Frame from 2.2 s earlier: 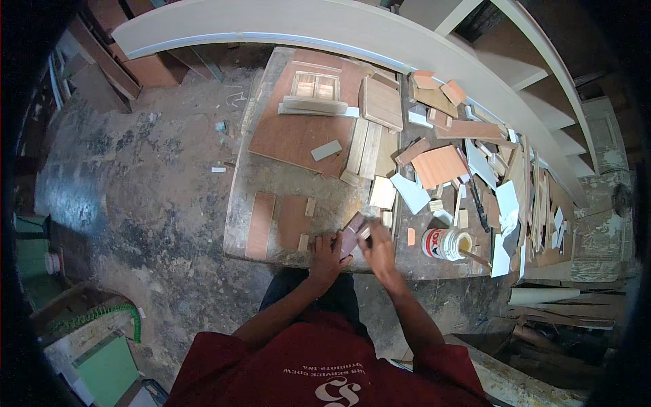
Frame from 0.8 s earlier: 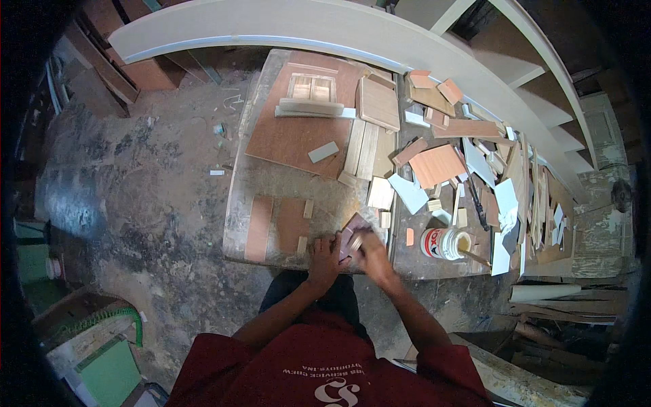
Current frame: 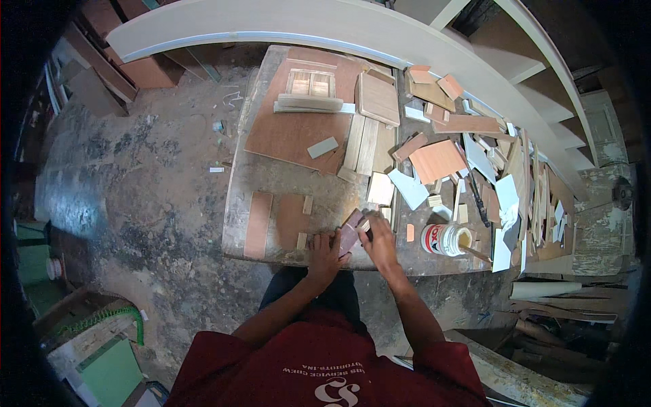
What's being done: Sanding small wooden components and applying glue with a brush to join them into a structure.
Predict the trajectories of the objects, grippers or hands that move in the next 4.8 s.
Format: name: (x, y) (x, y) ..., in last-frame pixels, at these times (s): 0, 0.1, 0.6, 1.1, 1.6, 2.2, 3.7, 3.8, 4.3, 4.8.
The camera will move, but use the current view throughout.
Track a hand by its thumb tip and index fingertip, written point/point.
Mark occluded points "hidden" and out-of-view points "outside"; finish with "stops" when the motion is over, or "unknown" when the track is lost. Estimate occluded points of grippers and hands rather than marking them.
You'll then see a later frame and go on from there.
small light wooden block: (364, 227) (349, 245) (364, 229) (362, 230) (352, 244) (356, 238) (376, 210) (376, 214) (379, 223) (361, 240)
right hand: (361, 234)/(368, 218) (349, 250)/(350, 237) (361, 236)/(366, 222) (360, 238)/(366, 222) (355, 247)/(357, 229) (355, 242)/(359, 227) (381, 218)/(380, 201) (381, 221)/(380, 203) (385, 230)/(388, 215) (355, 246)/(361, 234)

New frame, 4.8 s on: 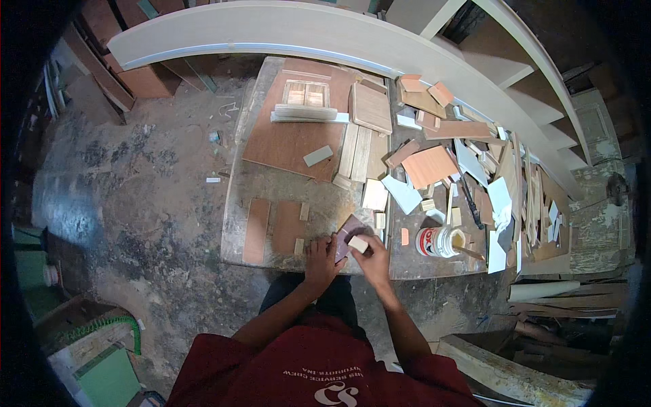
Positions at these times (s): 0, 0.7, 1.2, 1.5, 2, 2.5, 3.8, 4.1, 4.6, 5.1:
small light wooden block: (358, 244) (361, 237) (360, 239) (371, 227) (369, 233) (358, 239) (355, 248) (358, 243) (351, 252) (363, 239)
right hand: (352, 251)/(358, 239) (360, 244)/(361, 229) (355, 249)/(358, 234) (369, 232)/(373, 218) (376, 227)/(365, 218) (357, 241)/(358, 232) (356, 253)/(356, 237) (357, 254)/(357, 238) (354, 257)/(352, 240) (359, 243)/(362, 231)

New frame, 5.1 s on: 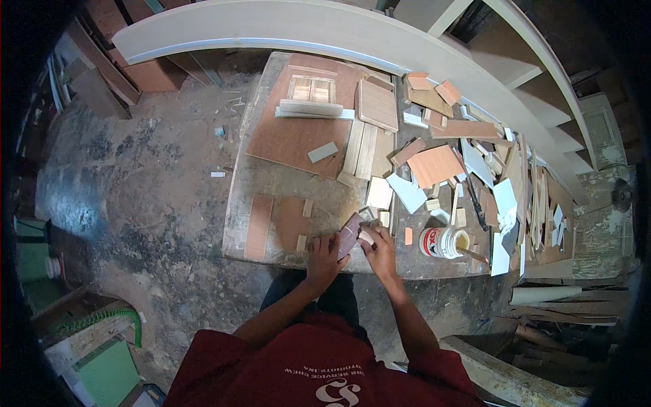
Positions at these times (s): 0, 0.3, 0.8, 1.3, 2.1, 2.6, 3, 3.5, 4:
small light wooden block: (366, 237) (359, 246) (366, 238) (364, 237) (368, 245) (357, 241) (360, 238) (358, 246) (361, 249)

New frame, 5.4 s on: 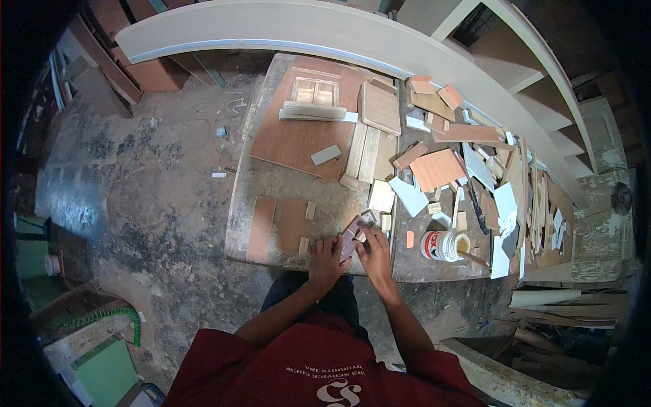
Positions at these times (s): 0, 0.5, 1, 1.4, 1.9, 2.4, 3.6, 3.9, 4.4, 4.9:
small light wooden block: (361, 236) (354, 251) (383, 226) (366, 242) (359, 243) (360, 238) (347, 240) (350, 237) (347, 246) (357, 239)
right hand: (360, 242)/(365, 228) (356, 252)/(357, 241) (375, 232)/(381, 227) (365, 246)/(372, 244) (362, 254)/(358, 245) (363, 252)/(356, 242) (348, 246)/(347, 239) (351, 246)/(351, 239) (349, 250)/(347, 241) (354, 245)/(357, 233)

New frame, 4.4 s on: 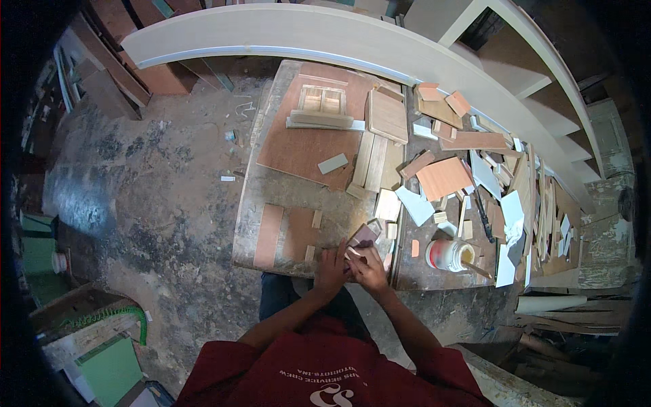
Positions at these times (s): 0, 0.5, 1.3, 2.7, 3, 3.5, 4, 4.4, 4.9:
small light wooden block: (353, 253) (364, 247) (377, 242) (361, 248) (361, 245) (361, 246) (360, 249) (364, 245) (369, 239)
right hand: (355, 257)/(354, 249) (360, 253)/(363, 241) (382, 246)/(381, 233) (360, 253)/(360, 242) (359, 249)/(361, 241) (358, 258)/(358, 247) (361, 256)/(359, 247) (364, 250)/(365, 240) (364, 251)/(364, 240)

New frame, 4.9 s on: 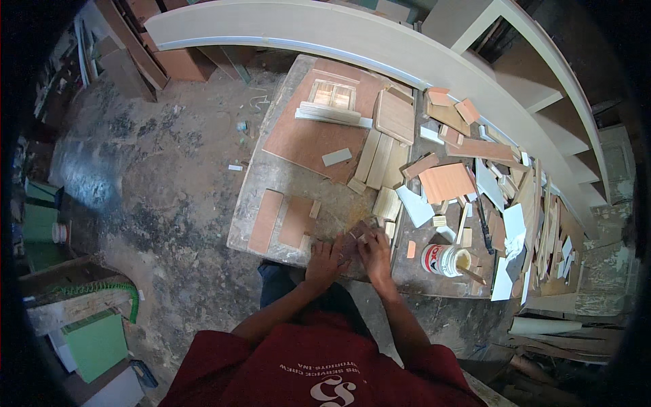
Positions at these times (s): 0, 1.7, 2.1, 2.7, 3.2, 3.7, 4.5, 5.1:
small light wooden block: (364, 237) (348, 253) (367, 236) (349, 248) (364, 237) (366, 237) (387, 219) (374, 228)
right hand: (358, 249)/(359, 238) (346, 259)/(344, 252) (361, 246)/(363, 232) (353, 252)/(353, 237) (360, 243)/(361, 228) (358, 251)/(358, 237) (385, 228)/(391, 212) (371, 241)/(380, 217)

